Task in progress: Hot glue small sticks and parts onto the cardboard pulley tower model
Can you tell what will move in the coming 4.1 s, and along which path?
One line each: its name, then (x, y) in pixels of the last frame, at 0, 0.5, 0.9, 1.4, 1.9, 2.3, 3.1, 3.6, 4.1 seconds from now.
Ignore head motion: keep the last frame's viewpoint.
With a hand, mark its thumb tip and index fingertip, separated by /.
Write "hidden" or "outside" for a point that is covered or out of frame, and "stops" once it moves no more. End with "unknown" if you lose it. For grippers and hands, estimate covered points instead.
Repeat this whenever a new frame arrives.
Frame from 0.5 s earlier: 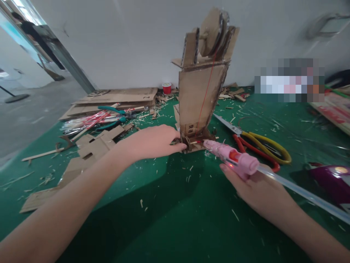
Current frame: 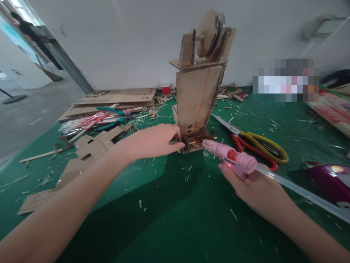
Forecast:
left hand: (185, 145)/(177, 143) (185, 148)/(176, 143) (185, 150)/(177, 143) (184, 150)/(177, 143) (184, 150)/(176, 144) (185, 149)/(176, 144) (190, 151)/(178, 145) (185, 144)/(175, 144) (187, 151)/(179, 147)
right hand: (222, 165)/(230, 180) (221, 167)/(227, 177) (221, 167)/(229, 180) (221, 166)/(226, 177) stops

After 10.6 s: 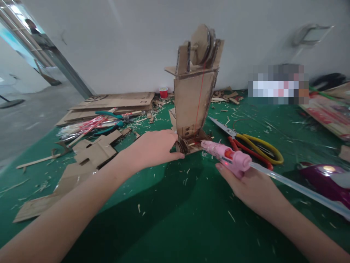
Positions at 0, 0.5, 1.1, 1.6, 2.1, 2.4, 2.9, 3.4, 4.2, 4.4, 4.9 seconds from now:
right hand: (219, 165)/(218, 170) (219, 165)/(226, 179) (219, 165)/(225, 178) (220, 167)/(222, 176) (219, 165)/(224, 176) (219, 165)/(221, 174) (220, 166)/(221, 174) (220, 165)/(223, 174) (219, 165)/(225, 178) (219, 167)/(223, 175) (219, 166)/(223, 175)

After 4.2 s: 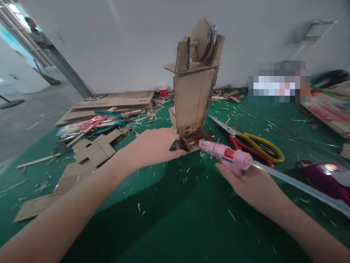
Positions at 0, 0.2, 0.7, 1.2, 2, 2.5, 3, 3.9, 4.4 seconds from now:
left hand: (187, 152)/(178, 147) (186, 154)/(174, 146) (186, 156)/(174, 144) (184, 157)/(175, 143) (181, 157)/(177, 143) (183, 157)/(177, 144) (184, 155)/(175, 144) (183, 144)/(171, 151) (183, 143)/(171, 151)

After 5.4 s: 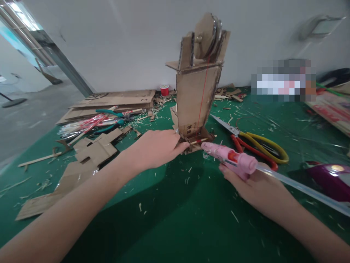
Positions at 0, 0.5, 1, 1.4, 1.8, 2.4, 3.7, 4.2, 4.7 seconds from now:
pink hot glue gun: (234, 159) (234, 158) (235, 158) (237, 155) (235, 156) (233, 159) (266, 106) (241, 103) (238, 105)
cardboard pulley tower model: (196, 91) (196, 90) (196, 90) (196, 90) (196, 90) (197, 90) (195, 94) (195, 96) (191, 98)
left hand: (187, 144)/(172, 149) (188, 143)/(176, 147) (187, 142)/(175, 147) (187, 142)/(176, 147) (187, 142)/(175, 148) (191, 153)/(179, 143) (200, 129)/(198, 133) (195, 148)/(190, 133) (183, 149)/(183, 136)
right hand: (223, 166)/(231, 178) (224, 165)/(231, 178) (224, 165)/(229, 175) (224, 164)/(230, 175) (224, 164)/(229, 175) (222, 166)/(228, 176) (252, 114)/(256, 118) (234, 112)/(235, 114) (240, 120)/(245, 122)

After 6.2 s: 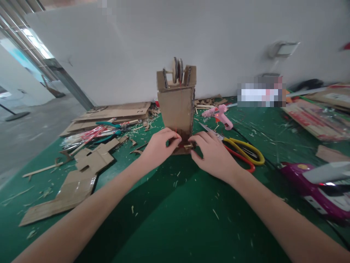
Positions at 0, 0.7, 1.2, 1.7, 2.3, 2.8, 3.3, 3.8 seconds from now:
left hand: (179, 140)/(181, 141) (176, 147)/(176, 148) stops
right hand: (195, 149)/(190, 142) (195, 148)/(190, 146) (195, 149)/(190, 146) (197, 149)/(193, 145) (199, 145)/(197, 148) stops

